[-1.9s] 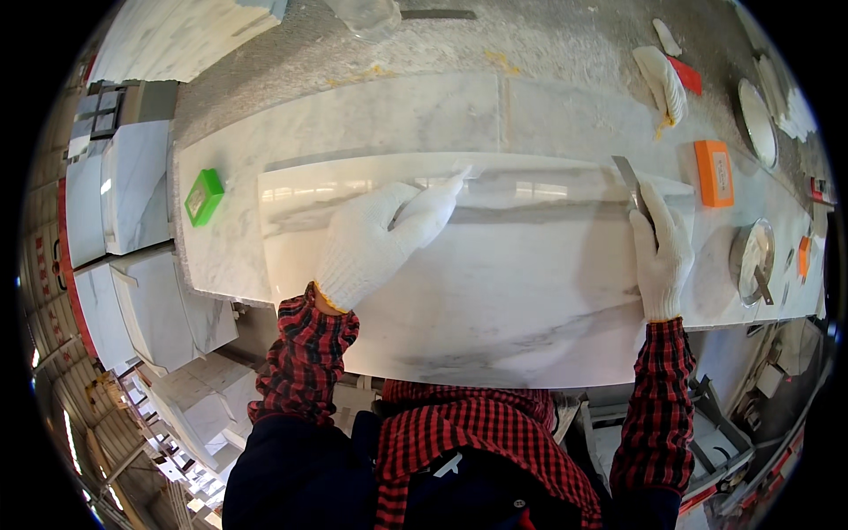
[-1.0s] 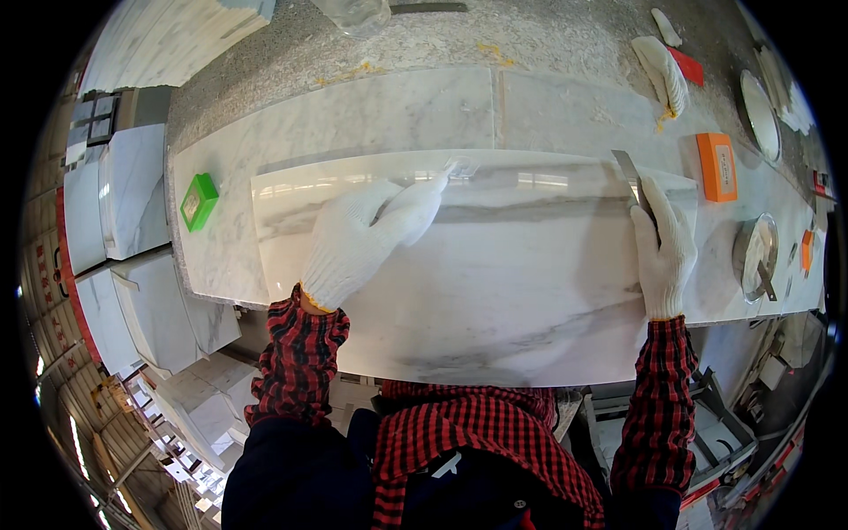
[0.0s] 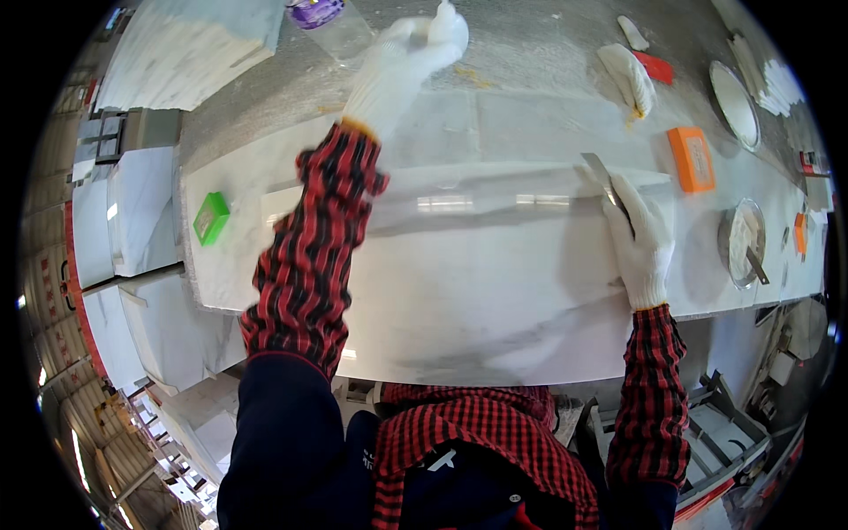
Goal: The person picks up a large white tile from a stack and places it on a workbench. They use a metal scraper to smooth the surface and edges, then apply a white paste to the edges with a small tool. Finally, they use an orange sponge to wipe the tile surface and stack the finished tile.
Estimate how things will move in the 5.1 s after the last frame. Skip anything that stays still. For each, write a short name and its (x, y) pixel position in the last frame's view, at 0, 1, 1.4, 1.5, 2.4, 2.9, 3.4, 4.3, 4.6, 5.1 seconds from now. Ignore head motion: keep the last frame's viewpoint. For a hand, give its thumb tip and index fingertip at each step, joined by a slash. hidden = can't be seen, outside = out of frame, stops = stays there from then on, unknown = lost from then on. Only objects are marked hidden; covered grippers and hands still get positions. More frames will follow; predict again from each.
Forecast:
thin metal scraper blade: (602, 178) (599, 177) (605, 176) (603, 174) (738, 256) (676, 223) (473, 177) (621, 180) (736, 224) (742, 232)
small white squeeze bottle with nozzle: (447, 26) (481, 31) stops
left hand: (455, 49)/(444, 36) (406, 264)/(407, 235) (457, 287)/(475, 264) (459, 287)/(476, 265) (459, 276)/(470, 260) (462, 278)/(468, 258) (470, 285)/(482, 260) (512, 262)/(521, 205) (503, 267)/(509, 206) (515, 250)/(509, 183)
right hand: (611, 206)/(620, 175) (608, 203)/(615, 175) (608, 200)/(616, 172) (610, 204)/(618, 178) (740, 265)/(742, 252) (676, 237)/(681, 214) (502, 194)/(488, 167) (633, 210)/(634, 184) (726, 250)/(735, 230) (748, 254)/(753, 233)

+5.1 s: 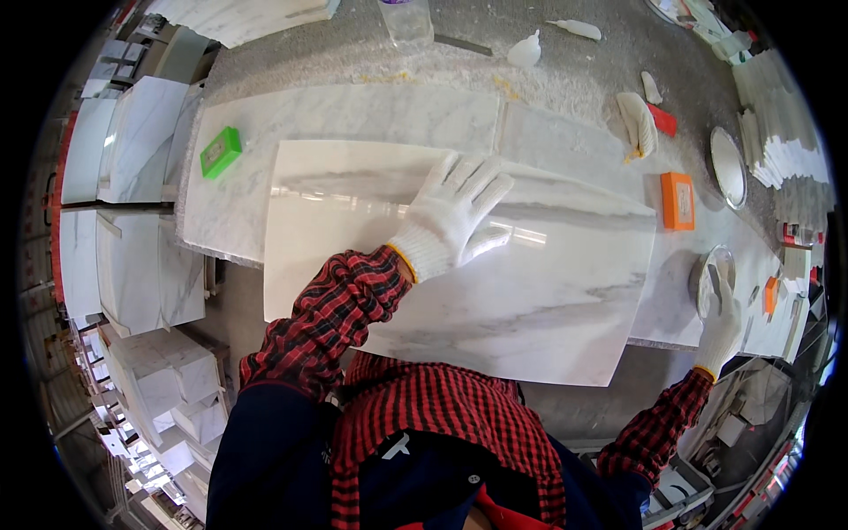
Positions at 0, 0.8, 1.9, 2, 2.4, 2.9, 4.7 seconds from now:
thin metal scraper blade: (714, 277) (638, 237) (625, 242) (617, 238) (631, 243) (638, 242) (553, 155)
left hand: (507, 246)/(515, 186) (431, 245)/(455, 217) (536, 201)/(536, 157) (537, 231)/(549, 196) (442, 144)/(423, 101) (415, 128)/(405, 93) (407, 131)/(404, 103)
right hand: (717, 296)/(724, 279) (643, 265)/(649, 245) (622, 263)/(631, 244) (621, 264)/(630, 244) (625, 263)/(634, 244) (631, 264)/(642, 246) (540, 170)/(542, 165)

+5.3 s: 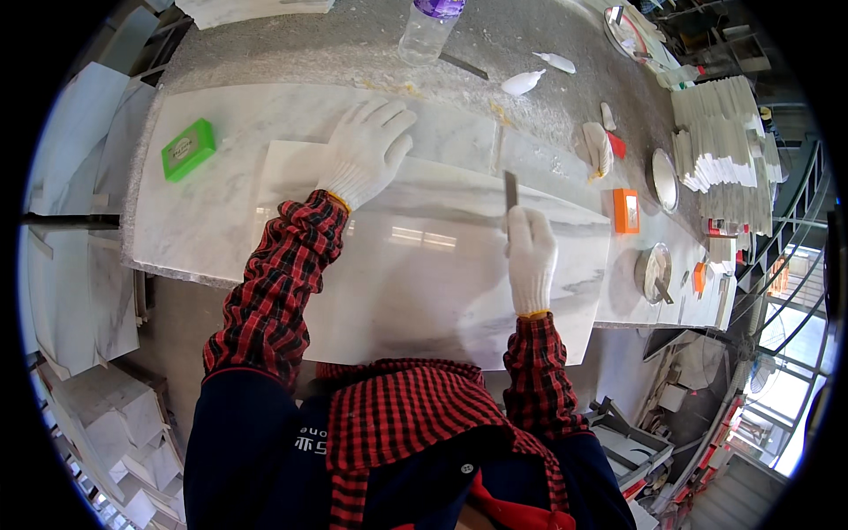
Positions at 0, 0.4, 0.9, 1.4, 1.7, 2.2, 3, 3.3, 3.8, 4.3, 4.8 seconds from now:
thin metal scraper blade: (511, 195) (494, 197) (484, 193) (473, 185) (457, 173) (531, 234) (486, 194) (464, 180) (505, 220) (576, 277) (562, 271)
left hand: (407, 140)/(410, 119) (421, 168)/(433, 136) (420, 147)/(421, 116) (419, 146)/(421, 114) (417, 140)/(423, 109) (456, 256)/(460, 236) (383, 153)/(384, 120) (385, 154)/(386, 124) (385, 156)/(390, 128) (414, 204)/(416, 182) (421, 270)/(431, 245)
right hand: (518, 212)/(513, 214) (496, 214)/(498, 204) (484, 211)/(492, 181) (474, 201)/(476, 174) (457, 197)/(462, 166) (528, 253)/(533, 224) (486, 214)/(497, 184) (468, 201)/(473, 174) (515, 246)/(513, 216) (567, 290)/(579, 269) (550, 290)/(562, 266)

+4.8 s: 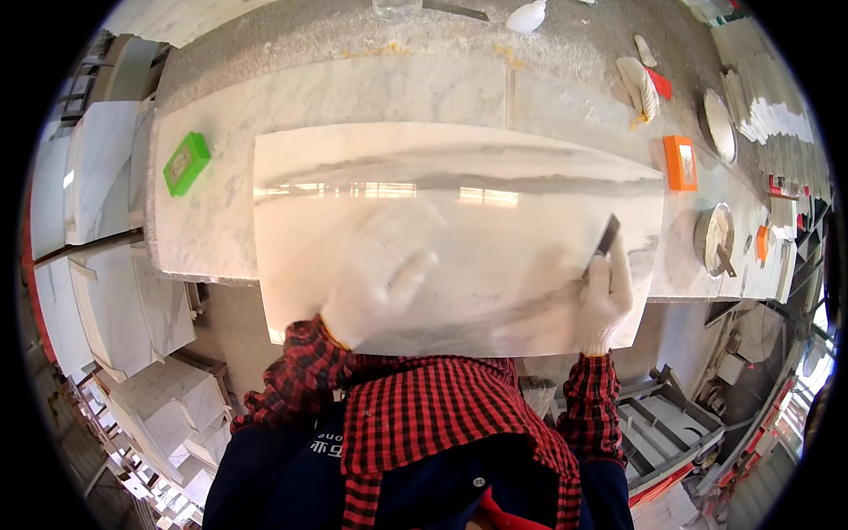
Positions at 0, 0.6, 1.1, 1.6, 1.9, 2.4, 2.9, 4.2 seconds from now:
thin metal scraper blade: (607, 238) (331, 289) (440, 257) (584, 277) (628, 313) (650, 338) (655, 338) (668, 348)
left hand: (425, 251)/(434, 222) (388, 334)/(395, 291) (392, 311)/(394, 329) (466, 272)/(477, 231) (345, 115)/(340, 94) (232, 304)/(217, 282) (262, 304)/(268, 284) (527, 324)/(530, 278)
right hand: (593, 262)/(607, 232) (368, 318)/(358, 267) (463, 257)/(451, 238) (590, 287)/(597, 261) (627, 318)/(637, 298) (652, 337)/(657, 321) (652, 337)/(657, 318) (657, 349)/(662, 333)

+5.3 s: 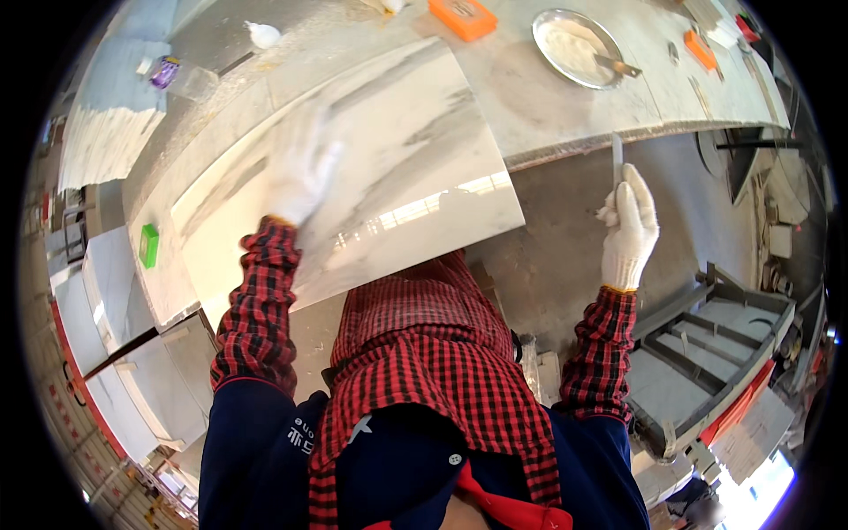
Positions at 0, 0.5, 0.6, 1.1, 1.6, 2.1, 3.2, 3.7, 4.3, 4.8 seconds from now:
large white marble tile with grey veins: (347, 183) (347, 183) (347, 183) (347, 183) (342, 178) (377, 188) (374, 186) (276, 151) (309, 202) (336, 199)
thin metal scraper blade: (617, 162) (600, 77) (615, 79) stops
left hand: (334, 150)/(322, 113) (235, 362)/(237, 360) (261, 372)/(268, 370) (263, 349)/(282, 339) (212, 302)/(230, 313) (260, 345)/(281, 345) (254, 181)/(243, 168) (183, 264)/(198, 256) (263, 296)/(283, 279) (312, 280)/(318, 265)
right hand: (623, 186)/(623, 168) (620, 78)/(615, 72) (625, 74)/(619, 69) (652, 73)/(654, 71) (520, 256)/(515, 241) (500, 215)/(485, 211) (488, 210)/(464, 200) (403, 122)/(394, 108) (293, 190)/(327, 177) (291, 183)/(336, 167)

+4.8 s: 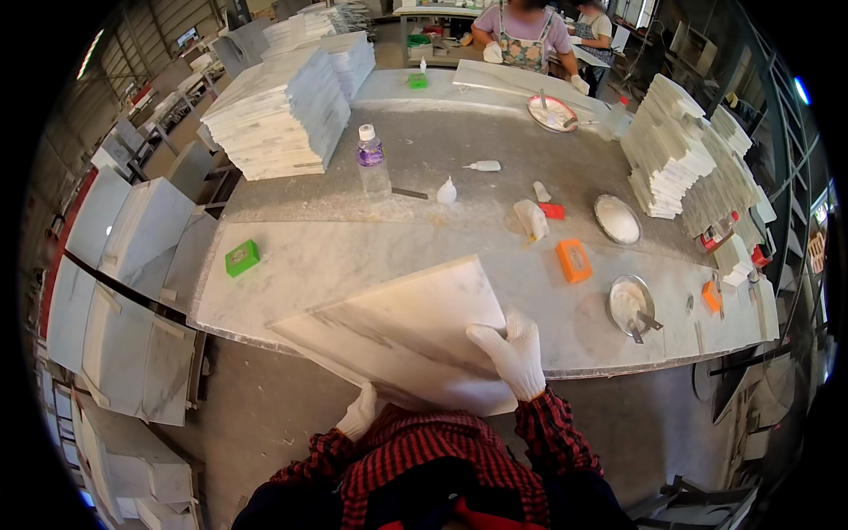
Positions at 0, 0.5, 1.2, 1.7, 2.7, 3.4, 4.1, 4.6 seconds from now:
large white marble tile with grey veins: (411, 342) (404, 341) (405, 359) (407, 349) (414, 349) (423, 354) stops
thin metal scraper blade: (635, 331) (635, 331) (635, 331) (635, 331) (631, 309) (531, 235) (476, 235) (475, 235)
left hand: (373, 388)/(374, 380) (371, 309)/(364, 295) (408, 282)/(407, 257) (407, 270)/(406, 246) (415, 269)/(405, 225) (436, 271)/(434, 228) stops
right hand: (469, 329)/(485, 333) (454, 321)/(474, 328) (538, 341)/(538, 332) (651, 339)/(671, 331) (641, 318)/(639, 317) (567, 243)/(554, 240) (517, 230)/(502, 227) (516, 229)/(501, 227)

